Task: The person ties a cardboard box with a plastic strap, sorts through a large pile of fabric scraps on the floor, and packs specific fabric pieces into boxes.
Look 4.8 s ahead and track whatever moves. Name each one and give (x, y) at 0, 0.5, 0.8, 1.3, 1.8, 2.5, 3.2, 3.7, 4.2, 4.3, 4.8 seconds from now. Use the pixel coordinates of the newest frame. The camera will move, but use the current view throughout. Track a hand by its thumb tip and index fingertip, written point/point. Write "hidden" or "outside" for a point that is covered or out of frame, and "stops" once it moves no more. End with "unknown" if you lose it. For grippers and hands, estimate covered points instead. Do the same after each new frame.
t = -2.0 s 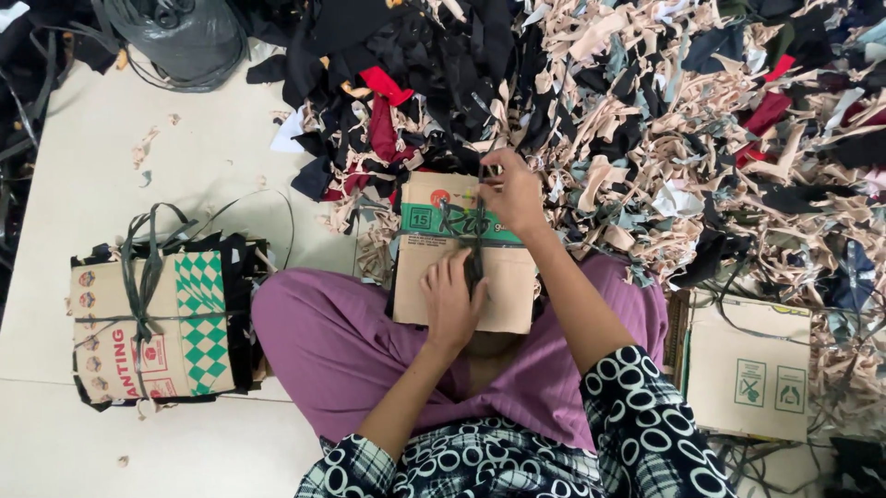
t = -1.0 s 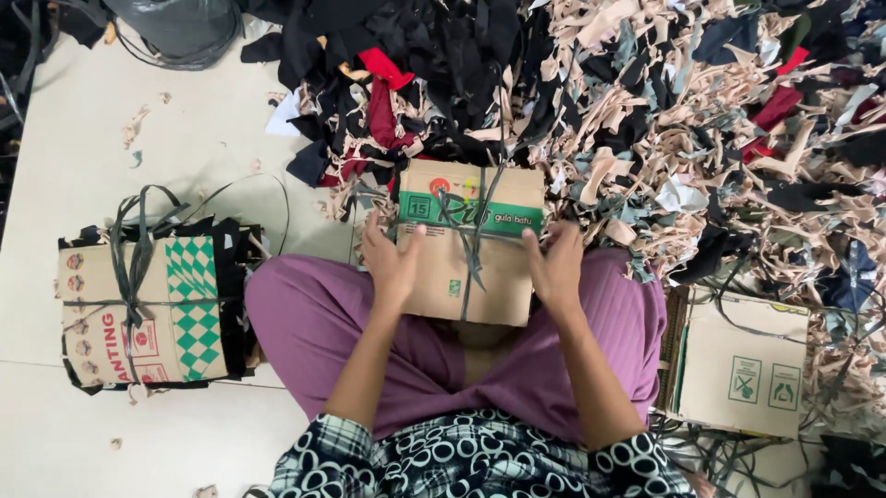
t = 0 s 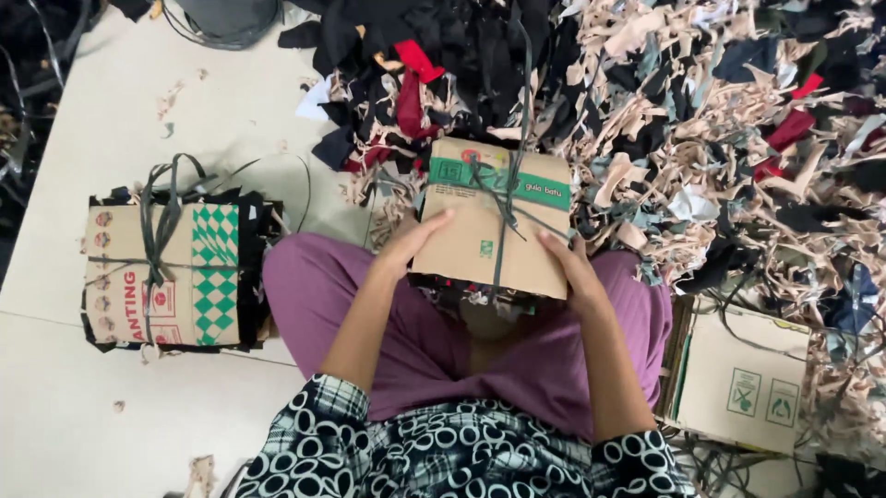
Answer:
tied cardboard bundle with green stripe: (494, 221) (450, 220) (247, 225) (100, 298) (95, 296) (91, 285) hidden hidden hidden hidden (126, 283)
cardboard sheet with two green symbols: (742, 376) (742, 376) (742, 376) (742, 376) (742, 376) (742, 376) (742, 376) (761, 366) (795, 391) (813, 400) (551, 220)
left hand: (468, 210)/(427, 212) (400, 231)/(363, 220) (170, 299)/(165, 299) (106, 350)/(128, 374) (95, 290)/(26, 278) (118, 302)/(28, 283) (620, 301)/(637, 271) (720, 350)/(745, 327) (752, 344)/(738, 320) (761, 342)/(735, 320) (490, 220)/(467, 207)
right hand: (535, 231)/(564, 235) (491, 226)/(534, 200) (309, 204)/(328, 148) (77, 276)/(70, 227) (89, 260)/(49, 218) (156, 250)/(114, 195) (662, 306)/(677, 293) (732, 392)/(749, 438) (801, 449)/(818, 460) (838, 464)/(852, 465) (606, 247)/(613, 228)

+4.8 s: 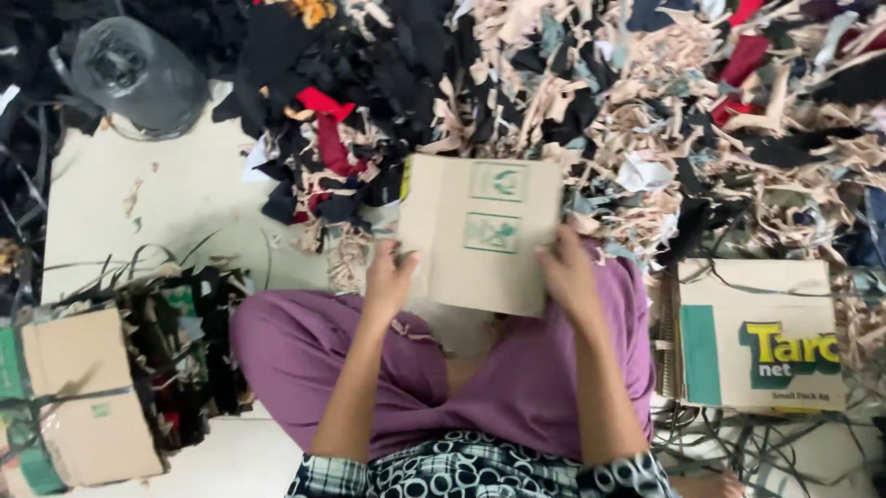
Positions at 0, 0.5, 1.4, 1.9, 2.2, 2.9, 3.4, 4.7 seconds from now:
cardboard sheet with two green symbols: (480, 235) (429, 248) (427, 255) (430, 256) (435, 252) (441, 346) stops
black plastic strap: hidden hidden hidden hidden hidden (467, 212) (387, 215) (419, 214)
left hand: (421, 249)/(401, 239) (393, 282)/(368, 263) (413, 260)/(395, 229) (428, 268)/(416, 232) (426, 267)/(390, 231) (455, 247)/(445, 226) (298, 213)/(303, 209) (369, 234)/(361, 235)
right hand: (540, 252)/(548, 228) (488, 245)/(489, 222) (430, 268)/(441, 228) (427, 270)/(435, 230) (535, 223)/(544, 200) (481, 219)/(476, 213) (479, 214)/(472, 208) (475, 258)/(490, 228)

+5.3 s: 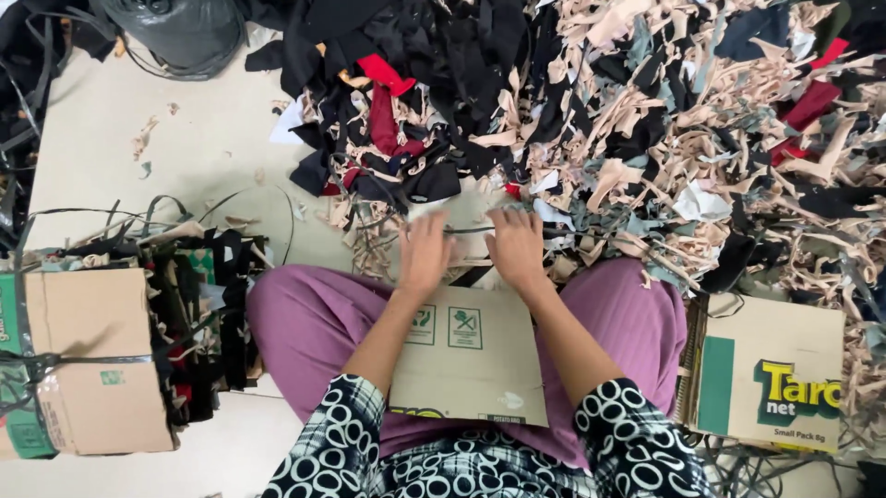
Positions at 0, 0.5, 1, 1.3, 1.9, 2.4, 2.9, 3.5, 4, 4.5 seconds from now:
black plastic strap: (468, 230) (458, 234) (442, 239) (474, 241) (465, 234) (433, 232) stops
left hand: (447, 238)/(440, 212) (389, 238)/(383, 243) (374, 219)/(366, 215) (449, 249)/(445, 240) (440, 236)/(442, 229) (654, 269)/(660, 258) (720, 271)/(713, 267) (768, 303)/(803, 275) (835, 327)/outside (843, 259)/(826, 261)
right hand: (489, 238)/(491, 216) (529, 234)/(529, 228) (521, 239)/(525, 225) (509, 245)/(512, 239) (504, 249)/(507, 240) (695, 282)/(708, 272) (751, 240)/(739, 244) (836, 319)/(842, 305) (850, 333)/(859, 333) outside

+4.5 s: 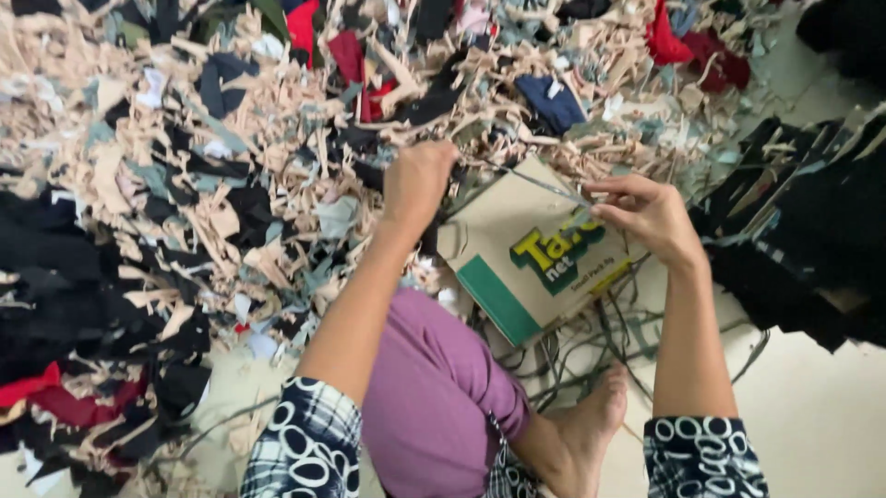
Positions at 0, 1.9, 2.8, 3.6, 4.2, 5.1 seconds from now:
cardboard sheet with two green symbols: outside outside outside outside outside (271, 381)
long black plastic strap: (523, 177) (196, 217) (235, 453) (253, 411) (298, 430) (83, 397)
left hand: (455, 156)/(452, 165) outside (279, 354)/(262, 347) (280, 435)/(273, 417) (290, 427)/(279, 401) (246, 425)/(236, 420)

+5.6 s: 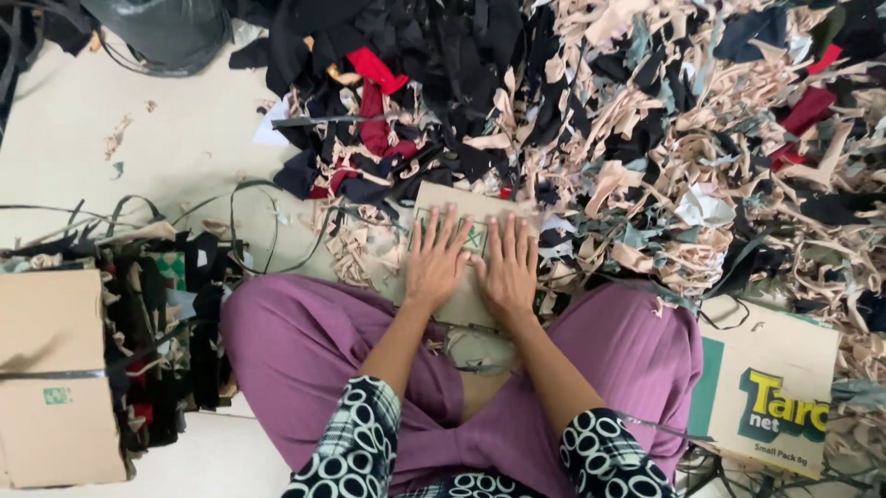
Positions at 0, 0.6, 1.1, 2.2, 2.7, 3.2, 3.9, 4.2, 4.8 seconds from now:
bright red fabric piece: hidden hidden hidden hidden outside outside outside (590, 71) (697, 21)
bunch of olive green and mixed fabric scraps: hidden hidden hidden hidden outside outside outside (679, 59) (692, 85)
left hand: (471, 248)/(474, 214) (520, 200)/(507, 183) (485, 170)/(474, 162) (553, 174)/(556, 147) (629, 8)/(584, 8) (656, 54)/(620, 15) (602, 94)/(598, 25) (584, 79)/(579, 44) (710, 7)/outside
right hand: (471, 251)/(493, 216) (478, 258)/(491, 226) (473, 255)/(490, 217) (610, 164)/(619, 161) (659, 21)/outside (636, 93)/(636, 69) outside (670, 162)/(749, 58) (694, 32)/outside

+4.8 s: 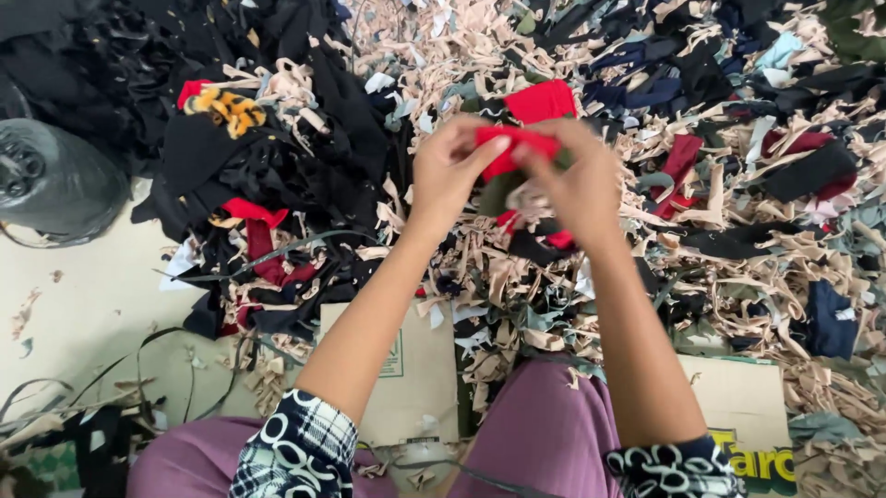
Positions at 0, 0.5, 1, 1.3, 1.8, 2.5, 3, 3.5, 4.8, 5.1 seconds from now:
bright red fabric piece: (512, 145) (597, 86) (375, 390) (282, 497) (353, 371) (346, 376) (344, 377) (339, 377) (335, 378) (327, 375)
left hand: (508, 143)/(492, 126) (531, 36)/outside (314, 338)/(349, 328) (243, 494)/(260, 404) (346, 393)/(325, 370) (340, 409)/(323, 386) (337, 413)/(318, 389) (334, 412)/(314, 388) (343, 417)/(331, 380) (411, 289)/(397, 258)
right hand: (509, 159)/(524, 124) (643, 22)/(665, 68) (398, 389)/(400, 332) (304, 425)/(314, 411) (357, 314)/(358, 301) (343, 317)/(349, 299) (337, 317)/(332, 292) (333, 311)/(324, 290) (329, 356)/(323, 319) (410, 253)/(401, 220)

